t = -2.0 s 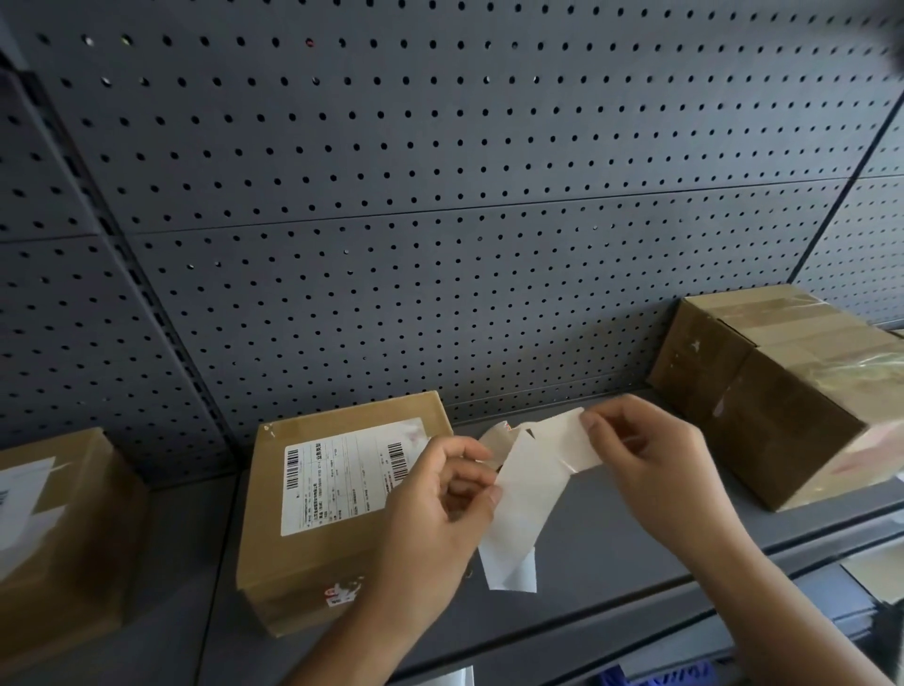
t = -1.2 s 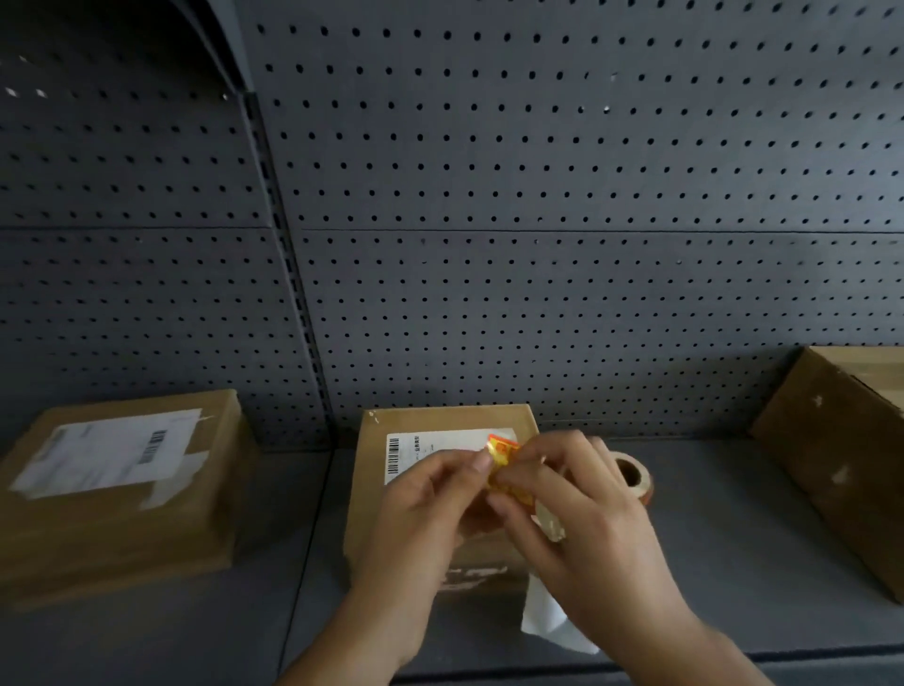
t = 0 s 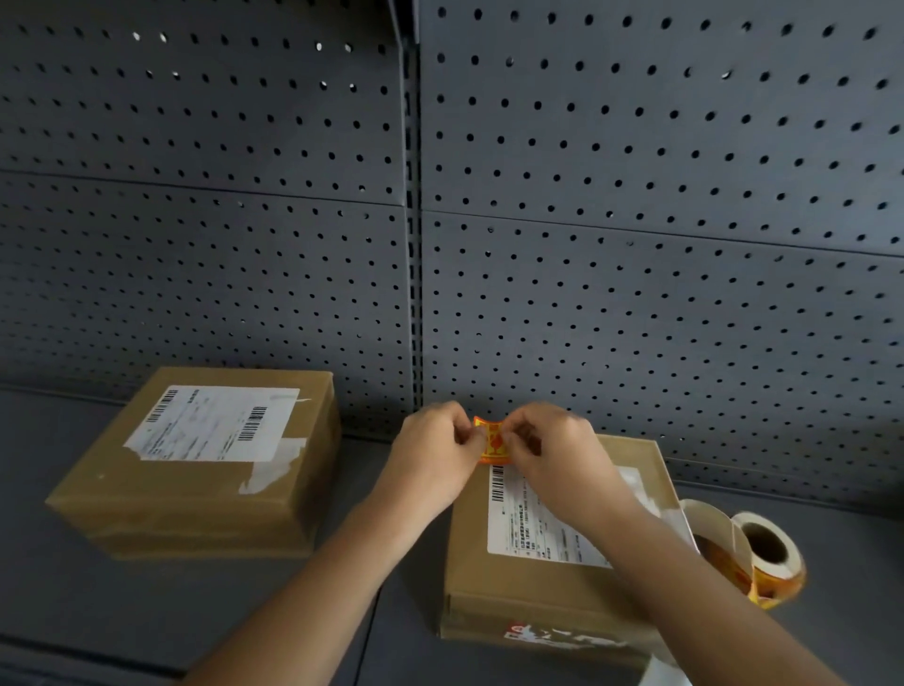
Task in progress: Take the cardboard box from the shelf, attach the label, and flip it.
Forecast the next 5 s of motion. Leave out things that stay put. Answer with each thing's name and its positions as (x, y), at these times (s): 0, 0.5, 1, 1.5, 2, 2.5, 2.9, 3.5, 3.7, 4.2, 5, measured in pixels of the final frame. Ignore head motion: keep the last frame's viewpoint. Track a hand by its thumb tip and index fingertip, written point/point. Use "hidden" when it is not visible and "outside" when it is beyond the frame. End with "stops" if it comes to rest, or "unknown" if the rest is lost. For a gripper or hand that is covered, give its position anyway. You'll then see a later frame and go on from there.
cardboard box with MAKEUP print and shipping label: (554, 552) (554, 552) (554, 552) (554, 552) (572, 539) (580, 521) (577, 528) (572, 531) (572, 531) (564, 526) (558, 519)
yellow and red fragile sticker: (492, 441) (489, 434) (505, 438) (510, 438) (576, 663) (576, 663) (576, 663) (576, 663) (576, 663) (576, 663) hidden
left hand: (480, 425)/(469, 444) (480, 429)/(457, 430) (475, 412)/(486, 433) (475, 418)/(487, 425) (464, 429)/(452, 428) (507, 534)/(487, 466) (489, 581)/(446, 458) (461, 590)/(438, 548) (519, 677)/(526, 605) (506, 573)/(487, 501) outside/(517, 670)
right hand: (511, 434)/(504, 439) (504, 436)/(501, 434) (501, 422)/(516, 438) (508, 422)/(516, 432) (639, 445)/(665, 411) (659, 542)/(666, 501) (662, 605)/(667, 546) (725, 566)/(709, 514) (726, 463)/(694, 441) (737, 520)/(683, 517) (671, 440)/(635, 438)

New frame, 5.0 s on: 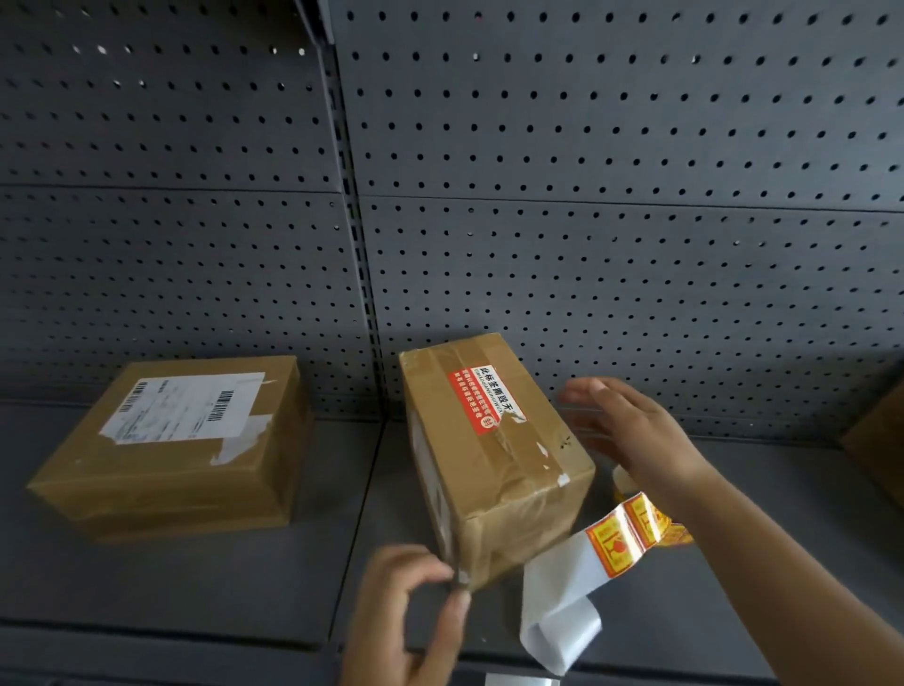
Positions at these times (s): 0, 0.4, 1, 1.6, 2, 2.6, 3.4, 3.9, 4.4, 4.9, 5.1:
cardboard box with MAKEUP print and shipping label: (492, 455) (490, 446) (467, 444) (449, 447) (474, 455) (506, 484) (498, 493) stops
roll of fragile stickers with backing strip: (647, 521) (647, 521) (647, 521) (647, 521) (647, 521) (647, 521) (647, 521) (647, 521) (708, 501) (704, 486) (694, 485)
left hand: (463, 599)/(455, 577) (495, 596)/(497, 570) (445, 564)/(435, 506) (427, 570)/(388, 497) (409, 502)/(376, 443) (406, 437)/(416, 425) (423, 433)/(402, 410) (621, 540)/(630, 520) (691, 526)/(686, 528) (717, 530)/(735, 544) (705, 539)/(731, 535)
right hand: (594, 385)/(566, 387) (526, 350)/(505, 357) (538, 429)/(576, 377) (559, 373)/(536, 378) (587, 466)/(574, 458) (606, 452)/(604, 416) (655, 427)/(646, 413) (684, 589)/(704, 540) (749, 524)/(725, 501) (719, 525)/(712, 508) (733, 527)/(721, 524)

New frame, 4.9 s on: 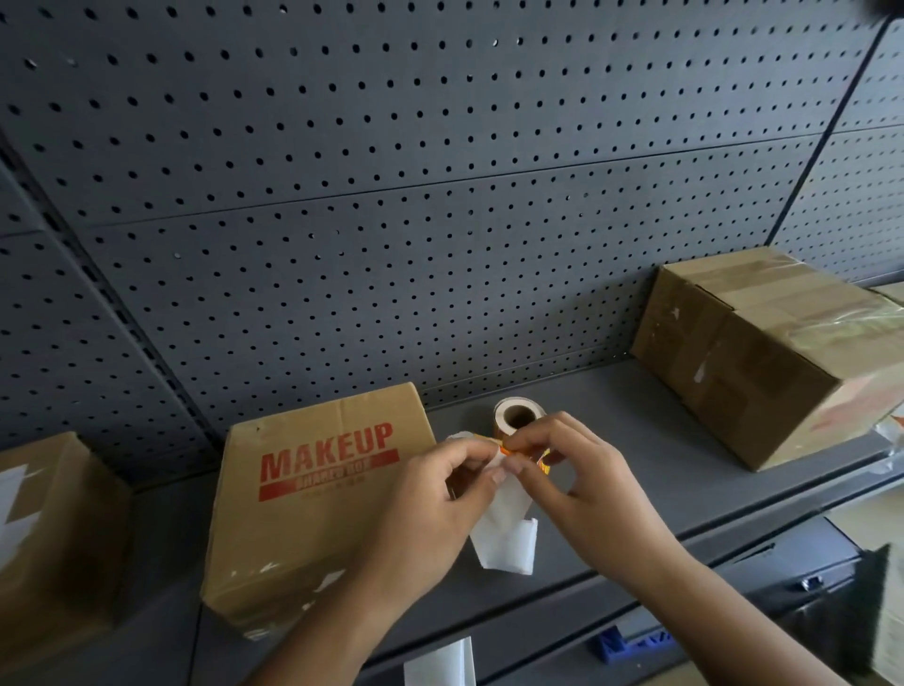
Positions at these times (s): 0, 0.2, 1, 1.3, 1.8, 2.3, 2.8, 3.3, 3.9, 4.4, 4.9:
roll of fragile stickers with backing strip: (517, 427) (517, 428) (512, 483) (531, 433) stops
yellow and red fragile sticker: (508, 451) (510, 452) (499, 408) (387, 430) (270, 461) (260, 435) (250, 431) (266, 438) stops
left hand: (506, 466)/(518, 473) (503, 477)/(518, 466) (458, 451)/(480, 440) (358, 446)/(394, 435) (241, 459)/(262, 453) (241, 430)/(229, 456) (245, 429)/(222, 451) (237, 421)/(249, 410) (232, 416)/(257, 428) (228, 423)/(254, 424) (244, 487)/(253, 483)
right hand: (507, 461)/(503, 448) (521, 458)/(514, 458) (527, 394)/(526, 398) (390, 458)/(389, 450) (288, 443)/(269, 447) (269, 414)/(259, 422) (266, 416)/(258, 421) (264, 419)/(285, 394) (256, 423)/(297, 426) (278, 392)/(291, 368) (375, 448)/(413, 411)

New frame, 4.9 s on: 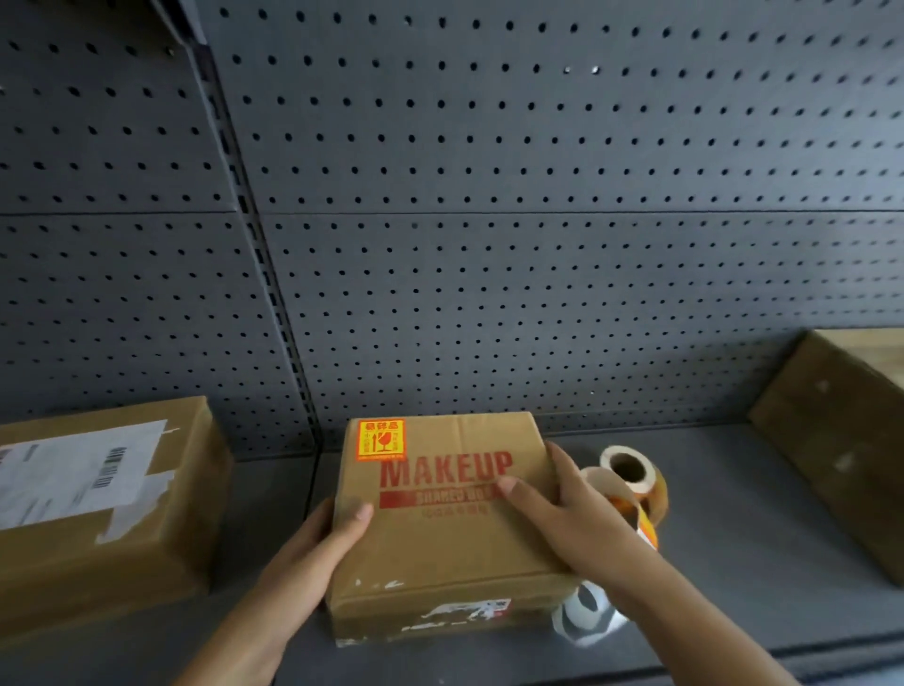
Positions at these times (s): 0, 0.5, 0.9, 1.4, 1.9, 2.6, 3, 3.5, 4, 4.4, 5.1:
cardboard box with MAKEUP print and shipping label: (449, 521) (554, 482) (732, 482) (830, 514) (849, 410) (828, 318) (893, 302) (865, 308) (840, 310) stops
left hand: (376, 494)/(373, 487) (557, 536)/(479, 398) (792, 579)/(670, 402) (847, 570)/(764, 413) outside/(865, 356) outside outside outside outside outside (863, 414)/(757, 354)
right hand: (499, 478)/(528, 442) (657, 485)/(679, 413) outside outside outside outside outside outside outside outside outside

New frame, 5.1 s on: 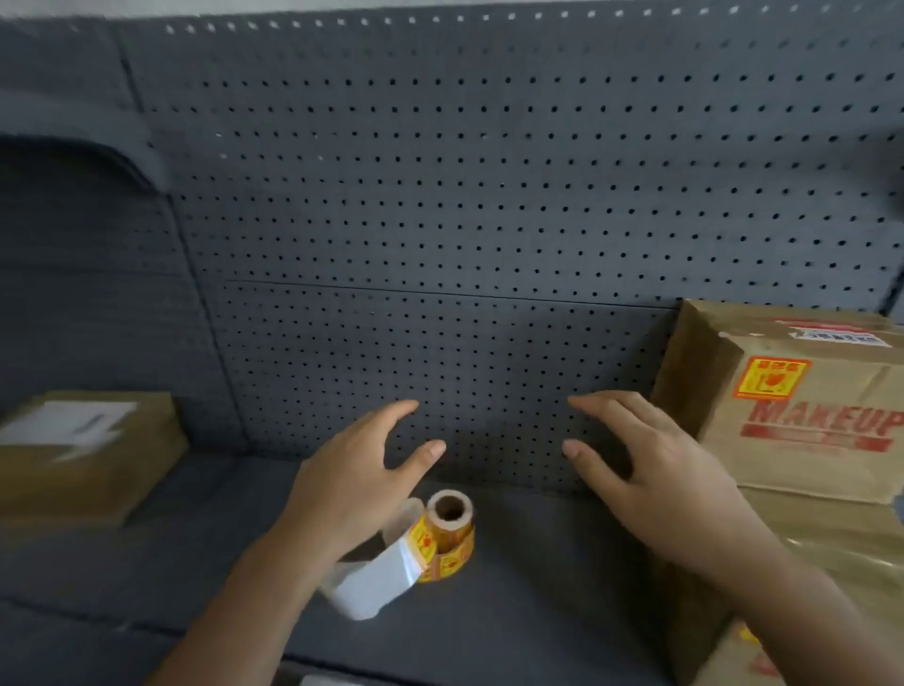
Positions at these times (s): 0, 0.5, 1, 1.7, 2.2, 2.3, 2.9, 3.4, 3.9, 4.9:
cardboard box with torn shipping label: (82, 455) (82, 455) (82, 455) (82, 455) (72, 455) (74, 457) (80, 443) (184, 464) (262, 481) (238, 474)
left hand: (443, 436)/(419, 392) outside outside outside outside outside outside (106, 437)/(129, 437) (199, 454)/(213, 458) (248, 499)/(268, 490)
right hand: (570, 441)/(567, 390) (263, 491)/(261, 454) (38, 531)/(74, 481) (19, 452)/(60, 423) (72, 412)/(115, 385) (77, 409)/(122, 386) (95, 421)/(129, 406) (216, 446)/(256, 435) (301, 458)/(334, 454) (419, 528)/(430, 515)

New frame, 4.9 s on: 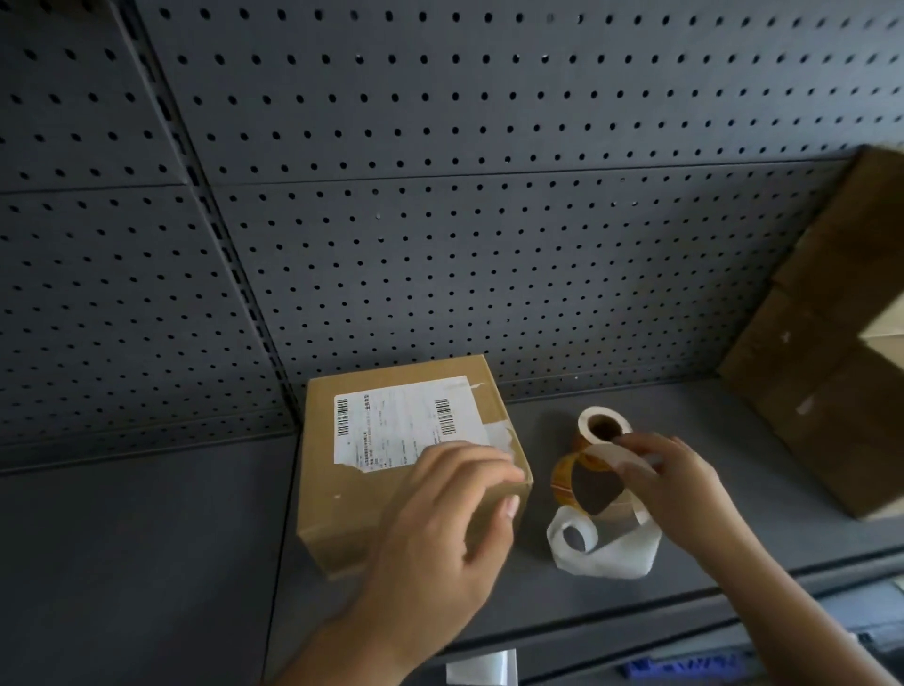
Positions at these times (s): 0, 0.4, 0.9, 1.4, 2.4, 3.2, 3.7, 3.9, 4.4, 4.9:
roll of fragile stickers with backing strip: (600, 460) (594, 445) (545, 458) (552, 465) (597, 453) (604, 444) stops
yellow and red fragile sticker: hidden hidden (544, 432) (529, 434) (588, 379) (362, 412) (337, 387) (335, 389) (329, 394) (340, 394)
left hand: (513, 495)/(521, 474) (642, 513)/(624, 467) (543, 439)/(543, 445) (528, 438)/(538, 440) (532, 452)/(537, 444) (344, 410)/(359, 406) (321, 379)/(310, 400) (321, 381)/(311, 397) (327, 383)/(301, 395) (321, 371)/(331, 386)
right hand: (618, 456)/(612, 438) (611, 429)/(593, 408) (563, 441)/(545, 422) (542, 455)/(534, 439) (618, 375)/(615, 375) (394, 418)/(380, 409) (357, 383)/(346, 386) (355, 384)/(344, 387) (349, 396)/(349, 393) (341, 374)/(363, 378)

